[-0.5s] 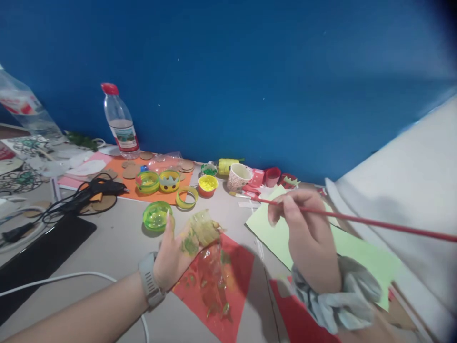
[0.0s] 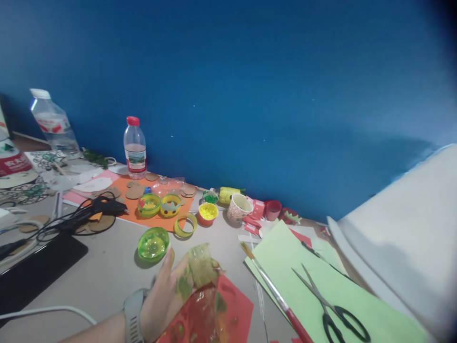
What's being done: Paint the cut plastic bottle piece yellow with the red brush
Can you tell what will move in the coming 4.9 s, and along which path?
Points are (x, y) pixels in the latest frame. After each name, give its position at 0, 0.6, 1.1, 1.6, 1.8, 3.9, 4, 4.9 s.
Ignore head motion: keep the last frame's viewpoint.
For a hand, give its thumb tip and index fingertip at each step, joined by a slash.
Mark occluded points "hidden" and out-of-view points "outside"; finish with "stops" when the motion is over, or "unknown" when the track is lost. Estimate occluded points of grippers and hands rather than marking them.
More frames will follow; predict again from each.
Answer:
long red paintbrush: (334, 268) (329, 264) (245, 211) (293, 204) (308, 207) (268, 270) (268, 260) (268, 262)
cut plastic bottle piece: (201, 265) (206, 265) (206, 266) (205, 264) (205, 268) (207, 305) stops
left hand: (188, 264)/(216, 247) (200, 274)/(223, 261) (204, 276)/(219, 266) (188, 257)/(219, 249) (198, 268)/(220, 262) (170, 273)/(224, 284) (171, 275)/(224, 284) unknown

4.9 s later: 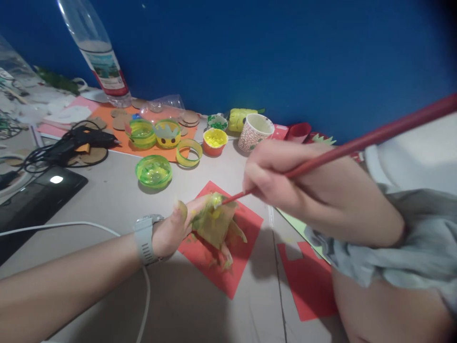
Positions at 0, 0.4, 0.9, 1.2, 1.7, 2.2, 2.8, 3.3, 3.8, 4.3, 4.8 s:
long red paintbrush: (321, 160) (333, 144) (360, 144) (397, 119) hidden hidden hidden hidden hidden hidden hidden
right hand: (256, 165)/(270, 202) (257, 156)/(271, 190) (254, 163)/(272, 197) (271, 156)/(287, 193) (268, 157)/(291, 193) (263, 161)/(294, 193) (257, 167)/(292, 197) (255, 174)/(295, 201) (274, 163)/(303, 202) (274, 163)/(313, 199) (275, 170)/(307, 207)

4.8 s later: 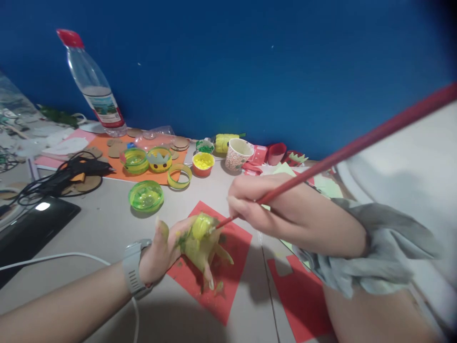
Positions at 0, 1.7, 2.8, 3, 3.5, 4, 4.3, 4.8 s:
long red paintbrush: (311, 173) (245, 163) (293, 118) (308, 111) (305, 117) (291, 133) (287, 148) (286, 135)
cut plastic bottle piece: (201, 239) (202, 230) (199, 232) (199, 232) (200, 232) (200, 233) stops
left hand: (157, 217)/(222, 229) (165, 226)/(218, 220) (160, 235)/(217, 230) (161, 234)/(216, 232) (163, 232)/(217, 233) (160, 233)/(219, 233) (161, 228)/(221, 230) (159, 232)/(218, 238)
right hand: (238, 197)/(263, 225) (223, 157)/(215, 164) (240, 145)/(238, 177) (240, 149)/(238, 178) (234, 156)/(235, 186) (216, 178)/(225, 203) (215, 182)/(223, 207) (224, 172)/(230, 194)

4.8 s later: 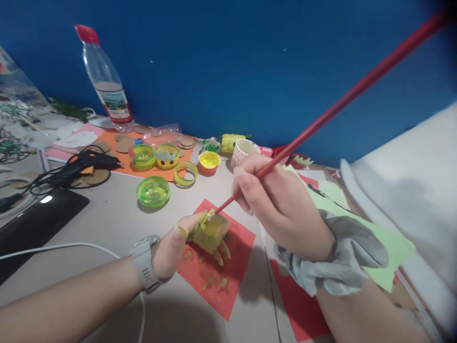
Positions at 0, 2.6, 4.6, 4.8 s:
long red paintbrush: (303, 136) (285, 141) (307, 174) (304, 135)
right hand: (240, 169)/(242, 192) (203, 208)/(214, 222) (212, 205)/(229, 225) (216, 197)/(231, 215)

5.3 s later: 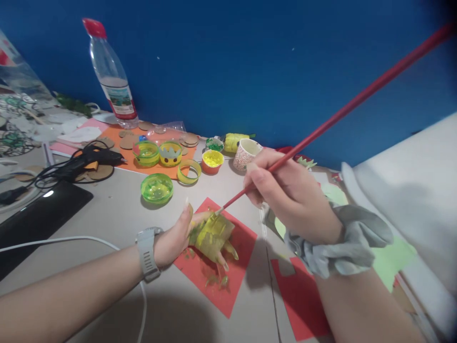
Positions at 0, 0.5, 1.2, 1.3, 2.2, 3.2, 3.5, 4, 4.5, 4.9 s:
long red paintbrush: (311, 138) (316, 132) (316, 139) (321, 147) (320, 135) (302, 136) (300, 134) (301, 138) (301, 145) (305, 152)
left hand: (191, 197)/(230, 232) (185, 202)/(230, 234) (179, 212)/(231, 227) (180, 211)/(232, 224) (180, 205)/(231, 228) (197, 212)/(234, 247) (192, 213)/(234, 241) (185, 223)/(237, 252) (182, 236)/(232, 262) (182, 243)/(227, 277)
right hand: (246, 168)/(250, 192) (254, 158)/(257, 182) (263, 158)/(263, 185) (263, 162)/(261, 186) (260, 158)/(260, 181) (244, 171)/(252, 196) (250, 165)/(255, 188) (252, 165)/(252, 188) (255, 164)/(255, 186) (267, 157)/(265, 184)

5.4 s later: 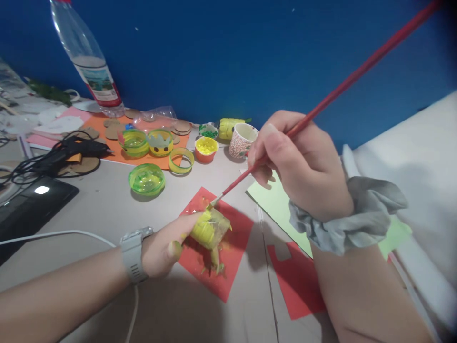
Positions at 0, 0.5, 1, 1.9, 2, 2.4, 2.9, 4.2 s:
long red paintbrush: (308, 119) (307, 114) (313, 119) (317, 94) (321, 97) (310, 99) (325, 110) (300, 150)
cut plastic bottle piece: (210, 228) (211, 227) (210, 227) (208, 208) (206, 208) (206, 222) (208, 223) (207, 226)
left hand: (167, 240)/(220, 263) (165, 239)/(220, 264) (167, 243)/(222, 262) (174, 186)/(220, 199) (173, 180)/(223, 198) (162, 193)/(222, 204) (164, 211)/(227, 214) (170, 189)/(231, 207)
right hand: (260, 128)/(258, 160) (248, 140)/(250, 168) (269, 124)/(267, 160) (238, 147)/(243, 177) (234, 151)/(239, 177) (224, 166)/(239, 190) (233, 156)/(244, 183) (215, 185)/(233, 211)

